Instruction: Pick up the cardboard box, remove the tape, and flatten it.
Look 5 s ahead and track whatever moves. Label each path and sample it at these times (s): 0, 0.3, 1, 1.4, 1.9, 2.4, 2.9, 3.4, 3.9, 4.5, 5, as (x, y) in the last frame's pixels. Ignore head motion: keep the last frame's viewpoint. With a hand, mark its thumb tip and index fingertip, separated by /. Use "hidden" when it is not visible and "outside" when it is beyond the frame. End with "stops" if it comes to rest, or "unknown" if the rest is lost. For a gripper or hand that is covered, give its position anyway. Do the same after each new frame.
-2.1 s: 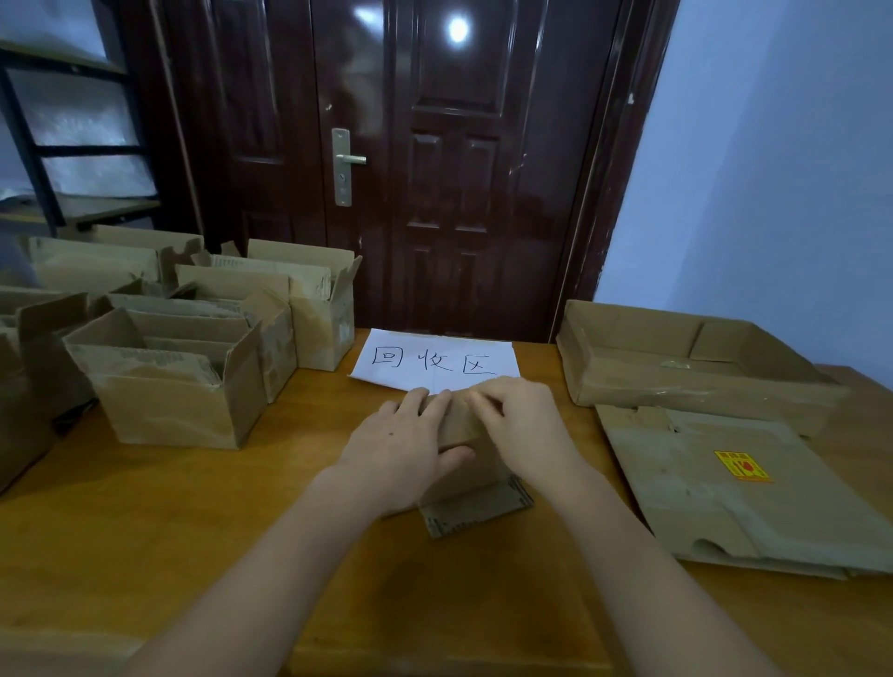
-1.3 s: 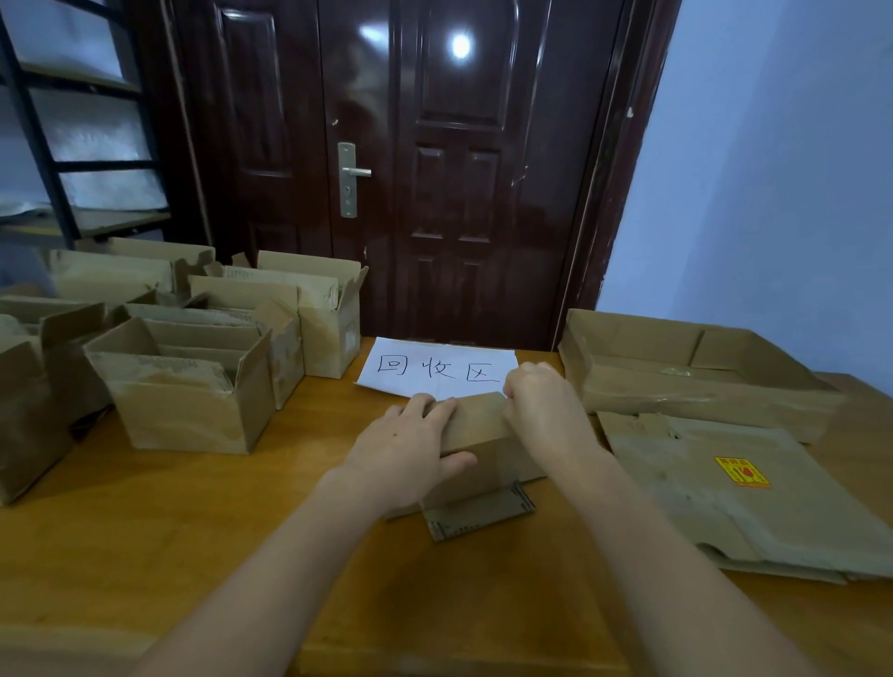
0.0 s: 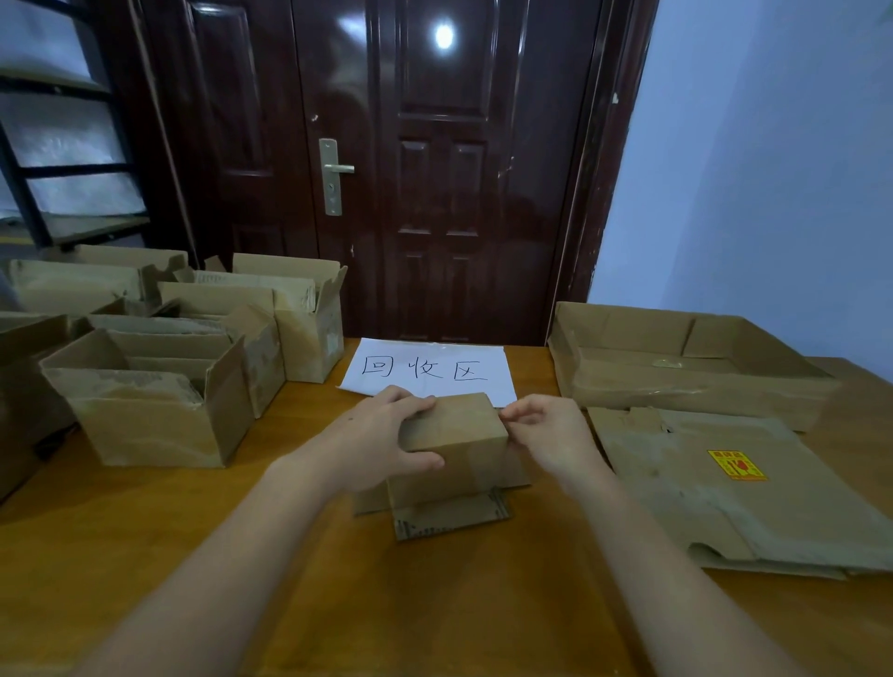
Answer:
small brown cardboard box with printed flap: (446, 458) (449, 457) (447, 456) (446, 456) (449, 456) (443, 461) (441, 446) (437, 454) stops
strip of clear packing tape: (502, 415) (518, 412) (597, 346) hidden hidden hidden hidden hidden hidden hidden hidden
left hand: (445, 456)/(435, 392) (446, 456)/(434, 391) (445, 460)/(437, 393) (445, 454)/(437, 384) (442, 449)/(442, 387) (424, 493)/(437, 460) (460, 445)/(423, 358) (461, 457)/(431, 382) (452, 450)/(454, 392) (395, 424)/(386, 405) (436, 431)/(394, 377)
right hand: (503, 423)/(499, 416) (522, 410)/(519, 403) (609, 343)/(594, 336) (469, 413)/(466, 365) (460, 441)/(458, 381) (482, 499)/(458, 463) (474, 492)/(456, 457) (434, 501)/(434, 378) (436, 494)/(443, 378) (436, 491)/(443, 380) (425, 491)/(421, 410)

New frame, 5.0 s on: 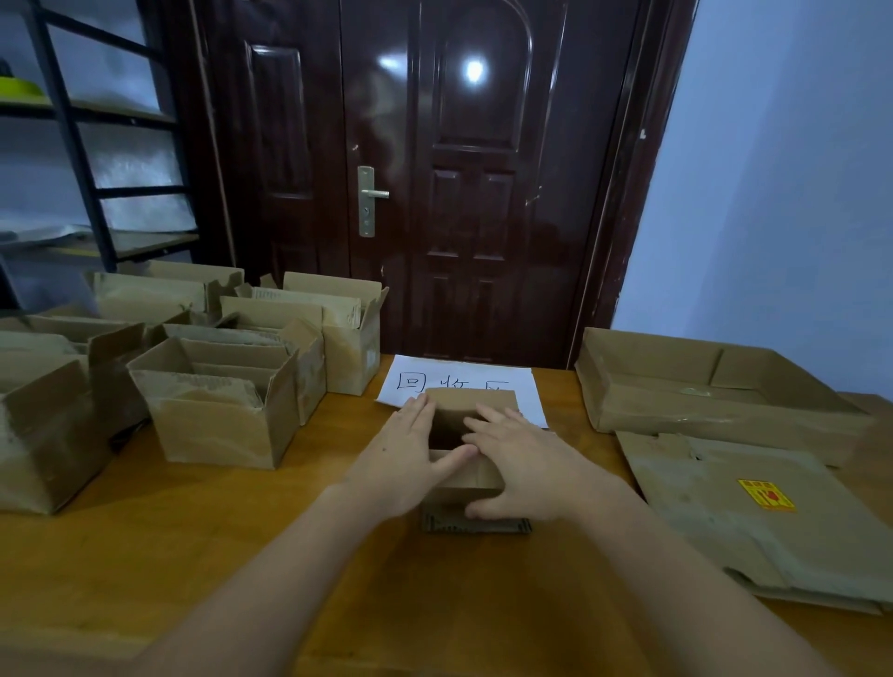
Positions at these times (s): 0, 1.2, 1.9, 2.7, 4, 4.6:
small brown cardboard box with printed flap: (470, 463) (480, 457) (532, 486) (547, 465) (498, 505) (493, 501)
left hand: (475, 445)/(434, 392) (480, 444)/(440, 389) (599, 505)/(572, 442) (531, 442)/(494, 390) (487, 540)/(458, 469) (475, 539)/(455, 470)
right hand: (463, 501)/(459, 425) (520, 449)/(546, 398) (540, 429)/(550, 380) (598, 442)/(597, 402) (529, 509)/(539, 513) (512, 538)/(525, 471)

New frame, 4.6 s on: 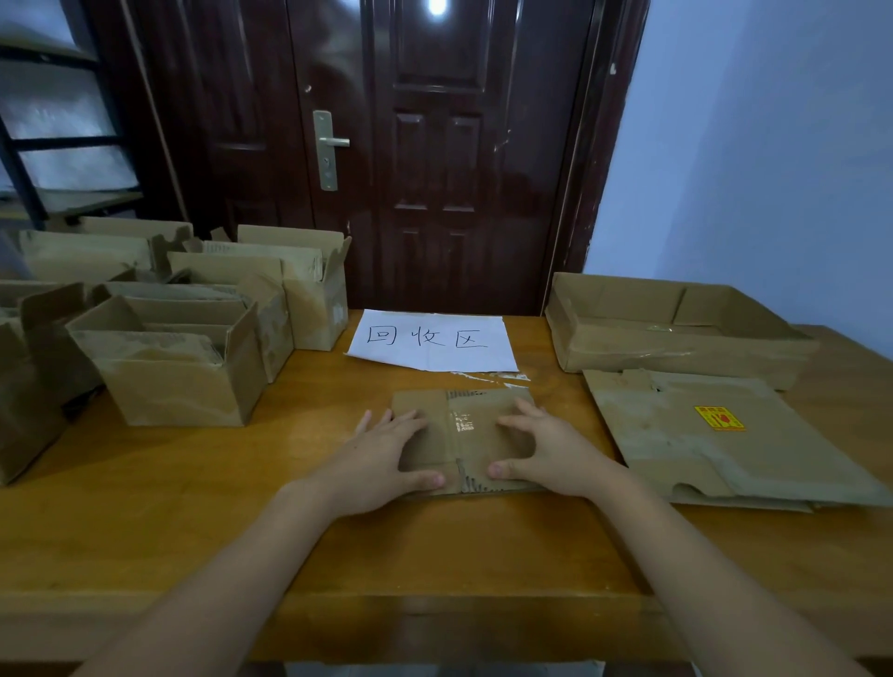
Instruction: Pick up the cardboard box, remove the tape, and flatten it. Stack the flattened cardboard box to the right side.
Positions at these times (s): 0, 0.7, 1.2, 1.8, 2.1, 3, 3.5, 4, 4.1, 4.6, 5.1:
small brown cardboard box with printed flap: (465, 441) (632, 391) (706, 423) (702, 426) (710, 404) hidden hidden (714, 412) stops
brown cardboard box with taped bottom: (170, 363) (170, 363) (170, 363) (170, 363) (170, 363) (170, 363) (184, 388) (365, 396) (403, 396) (462, 398) (463, 405)
left hand: (448, 476)/(428, 415) (615, 434)/(577, 361) (697, 456)/(652, 410) (682, 445)/(654, 404) (645, 405)/(622, 360) (195, 368)/(177, 310) (183, 366)/(163, 312) (340, 410)/(312, 349) (384, 402)/(355, 347) (441, 365)/(416, 332) (458, 421)/(432, 346)
right hand: (483, 472)/(496, 412) (652, 395)/(658, 357) (730, 441)/(721, 410) (731, 428)/(721, 408) (690, 391)/(669, 356) (207, 346)/(206, 308) (224, 353)/(209, 348) (421, 382)/(402, 370) (453, 382)/(442, 369) (494, 384)/(497, 331) (481, 416)/(490, 345)

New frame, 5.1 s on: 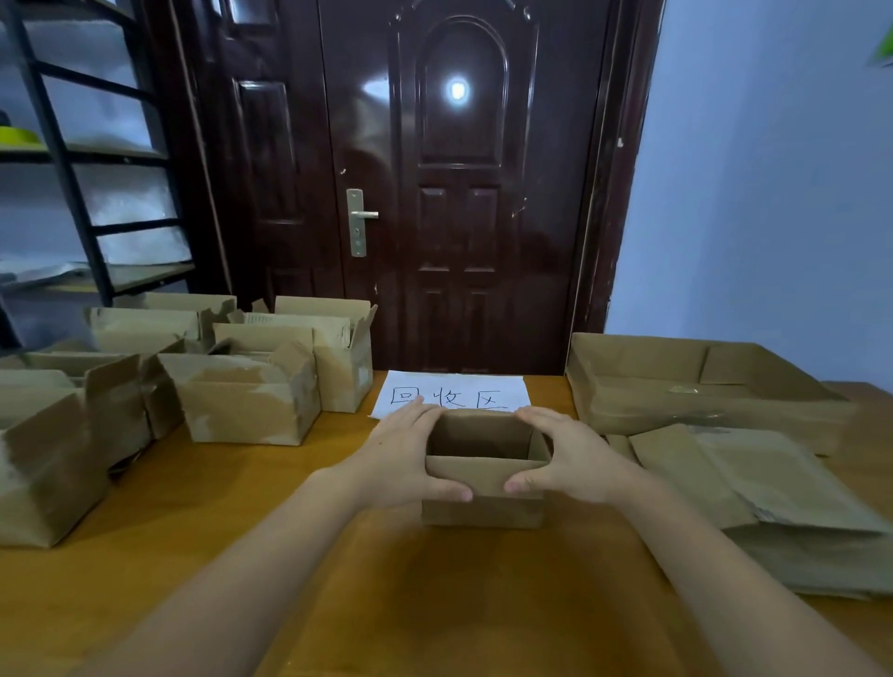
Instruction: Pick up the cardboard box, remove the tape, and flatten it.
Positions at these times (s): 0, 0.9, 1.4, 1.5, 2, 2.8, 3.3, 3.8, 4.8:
brown cardboard box with taped bottom: (483, 470) (486, 458) (487, 456) (487, 456) (485, 438) (494, 420) (468, 502) (464, 506) (469, 491)
strip of clear packing tape: hidden hidden hidden hidden hidden (492, 417) (465, 449) (462, 460) (472, 449)
left hand: (477, 489)/(452, 410) (476, 484)/(434, 399) (454, 503)/(396, 419) (466, 516)/(424, 431) (456, 491)/(431, 417) (467, 478)/(409, 374) (456, 515)/(429, 431) (417, 515)/(429, 466) (482, 536)/(470, 474)
right hand: (500, 484)/(508, 409) (507, 475)/(539, 405) (542, 497)/(614, 426) (523, 515)/(577, 445) (523, 472)/(553, 405) (535, 440)/(555, 381) (511, 437)/(496, 446) (509, 430)/(526, 428) (496, 541)/(484, 485)

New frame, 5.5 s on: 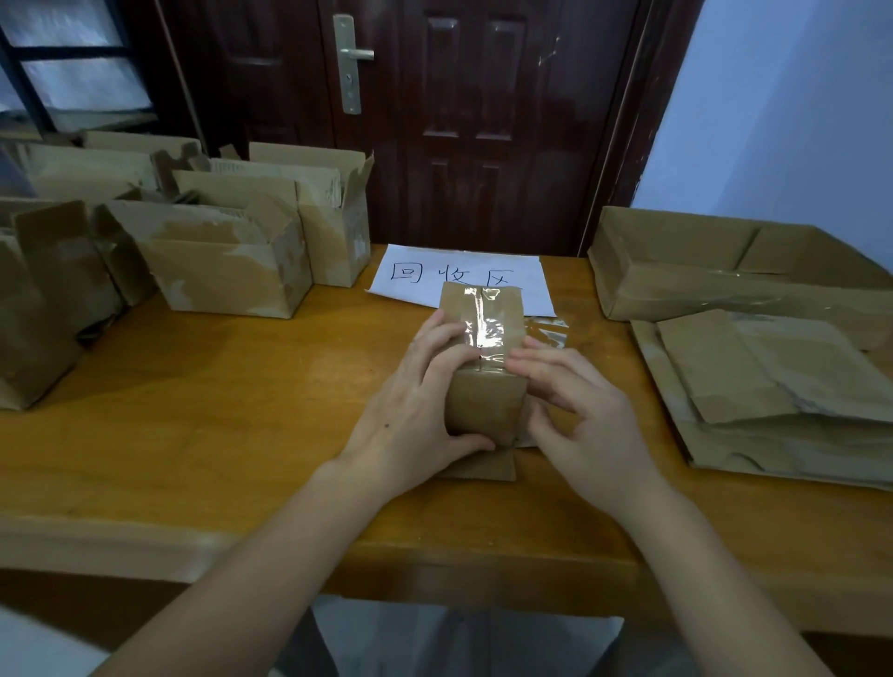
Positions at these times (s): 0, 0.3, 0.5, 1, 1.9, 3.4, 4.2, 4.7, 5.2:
left hand: (491, 444)/(475, 343) (487, 435)/(477, 354) (481, 428)/(476, 351) (491, 441)/(473, 346) (491, 440)/(470, 342) (487, 445)/(468, 343) (481, 438)/(469, 337) (481, 434)/(468, 336) (481, 418)/(477, 333)
right hand: (530, 405)/(509, 364) (529, 405)/(505, 362) (529, 406)/(506, 361) (529, 406)/(506, 360) (526, 404)/(504, 358) (492, 430)/(485, 429) (479, 430)/(466, 425) (482, 423)/(478, 430) (491, 426)/(488, 428)

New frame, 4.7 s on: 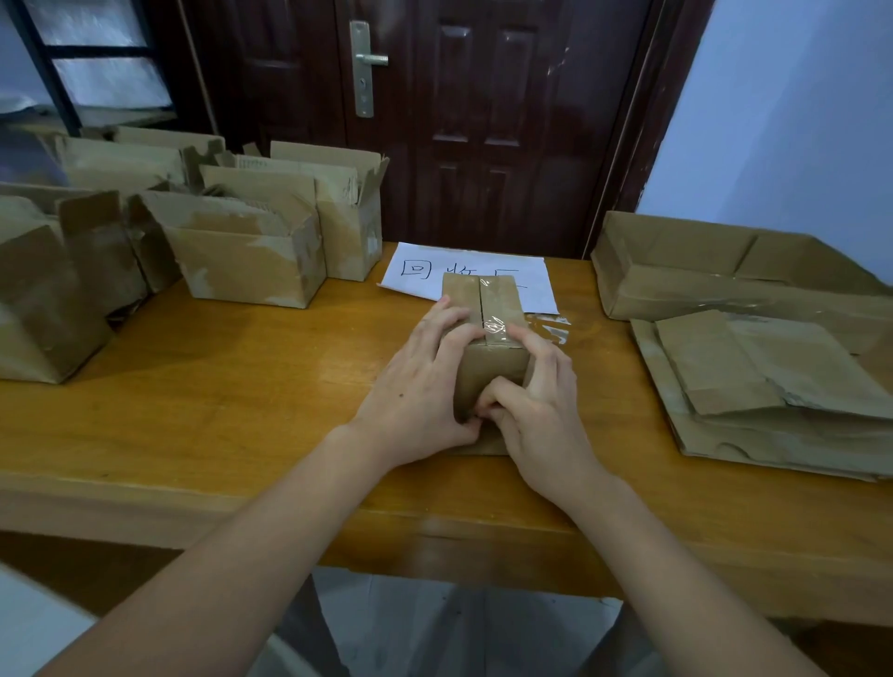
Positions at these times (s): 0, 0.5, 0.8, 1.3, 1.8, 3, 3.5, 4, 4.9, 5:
left hand: (486, 417)/(477, 325) (486, 400)/(485, 321) (470, 416)/(470, 386) (470, 383)/(466, 382) (475, 403)/(468, 389) (458, 363)/(459, 364) (462, 379)/(465, 368) (469, 363)/(462, 337) (462, 343)/(451, 318) (463, 342)/(457, 321)
right hand: (487, 406)/(484, 412) (496, 409)/(493, 410) (492, 405)/(487, 408) (489, 398)/(491, 372) (489, 396)/(487, 394) (474, 383)/(480, 363) (486, 384)/(485, 370) (498, 357)/(490, 346) (500, 320)/(497, 312) (494, 319)/(491, 311)

